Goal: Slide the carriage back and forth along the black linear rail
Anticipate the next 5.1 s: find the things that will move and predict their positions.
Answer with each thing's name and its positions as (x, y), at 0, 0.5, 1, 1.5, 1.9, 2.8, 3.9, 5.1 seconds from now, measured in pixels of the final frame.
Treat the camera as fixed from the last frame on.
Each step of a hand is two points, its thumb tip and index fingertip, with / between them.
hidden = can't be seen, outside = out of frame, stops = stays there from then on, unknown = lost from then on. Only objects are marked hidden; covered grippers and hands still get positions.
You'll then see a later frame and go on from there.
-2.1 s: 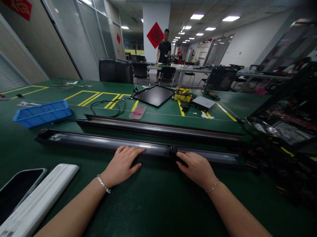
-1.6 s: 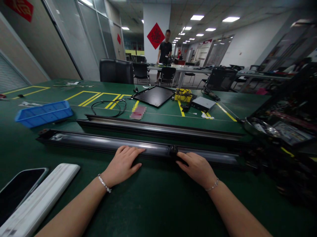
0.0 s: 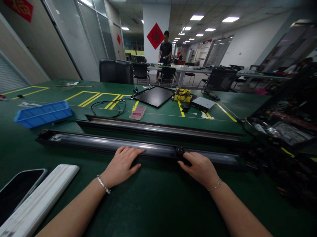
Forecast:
small black rail carriage: (180, 151) (180, 152) (181, 152) (184, 154) (183, 152) (188, 153) (192, 152) (194, 151)
right hand: (181, 161)/(183, 161) (181, 160)/(184, 161) (181, 161)/(185, 162) (177, 156)/(186, 149) (179, 152)/(184, 145) (183, 153)/(188, 149) (188, 153)/(190, 145) (191, 152)/(194, 144)

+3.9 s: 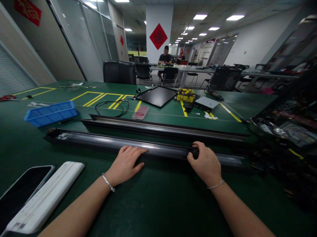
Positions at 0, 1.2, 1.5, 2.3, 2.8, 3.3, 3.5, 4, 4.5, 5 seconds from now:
small black rail carriage: (195, 152) (197, 151) (198, 152) (198, 153) (199, 153) (198, 153) (201, 152) (202, 152) (206, 154) (206, 153)
right hand: (191, 153)/(193, 145) (194, 152)/(197, 144) (194, 152)/(197, 144) (195, 153)/(197, 150) (195, 152)/(197, 151) (195, 152)/(196, 151) (198, 152)/(199, 150) (200, 153)/(200, 147) (200, 154)/(205, 151) (200, 153)/(205, 149)

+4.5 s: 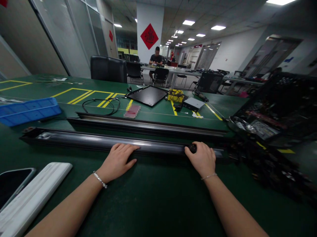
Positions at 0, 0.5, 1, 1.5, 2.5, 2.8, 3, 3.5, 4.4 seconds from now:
small black rail carriage: (193, 148) (193, 147) (194, 147) (195, 148) (200, 147) (201, 147) (202, 148) (205, 146) (206, 147)
right hand: (187, 148)/(192, 146) (188, 148)/(192, 144) (190, 148)/(193, 143) (191, 148)/(193, 145) (194, 148)/(198, 142) (195, 148)/(199, 142) (197, 148)/(199, 141) (201, 148)/(202, 138) (202, 149)/(202, 142)

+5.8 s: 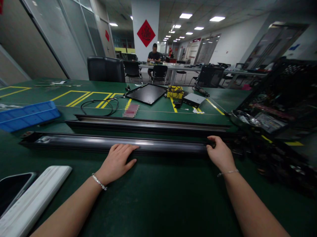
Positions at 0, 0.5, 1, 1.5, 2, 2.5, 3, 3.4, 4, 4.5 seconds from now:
small black rail carriage: (212, 144) (212, 144) (215, 143) (215, 143) (217, 143) (218, 144) (217, 143) (219, 143) (223, 145) (223, 145)
right hand: (208, 145)/(208, 138) (208, 145)/(208, 139) (211, 145)/(210, 139) (211, 145)/(211, 139) (213, 145)/(213, 139) (214, 145)/(213, 139) (213, 146)/(213, 139) (215, 145)/(214, 139) (215, 145)/(219, 140) (215, 145)/(219, 140)

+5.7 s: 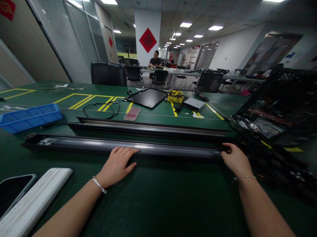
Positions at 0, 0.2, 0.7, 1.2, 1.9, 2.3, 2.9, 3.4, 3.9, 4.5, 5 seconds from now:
small black rail carriage: (228, 150) (228, 150) (232, 151) (234, 151) (236, 151) (237, 151) (242, 153) (244, 154) (245, 151) hidden hidden
left hand: (135, 162)/(139, 152) (134, 162)/(139, 152) (134, 162)/(139, 152) (134, 162)/(139, 152) (134, 162)/(139, 151) (135, 162)/(138, 151) (134, 162)/(138, 152) (134, 162)/(138, 152) (134, 162)/(139, 151) (75, 123)/(55, 118) (52, 138)/(27, 133)
right hand: (223, 152)/(222, 145) (221, 151)/(224, 146) (223, 151)/(228, 148) (225, 152)/(229, 148) (227, 152)/(232, 148) (228, 152)/(233, 149) (233, 152)/(237, 151) (238, 154)/(240, 151) (241, 150)/(241, 145) (183, 152)/(179, 144) (183, 152)/(179, 143)

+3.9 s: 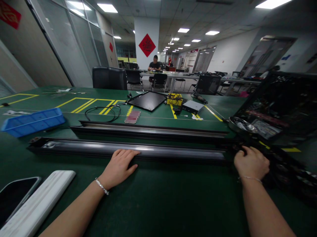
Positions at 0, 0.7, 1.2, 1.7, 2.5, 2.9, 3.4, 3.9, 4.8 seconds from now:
small black rail carriage: (35, 140) (35, 140) (34, 142) (36, 142) (38, 142) (39, 142) (41, 142) (42, 142) (44, 143)
left hand: (135, 164)/(140, 153) (79, 126)/(59, 122) (56, 141)/(32, 137) unknown
right hand: (239, 151)/(239, 146) (182, 153)/(179, 145) stops

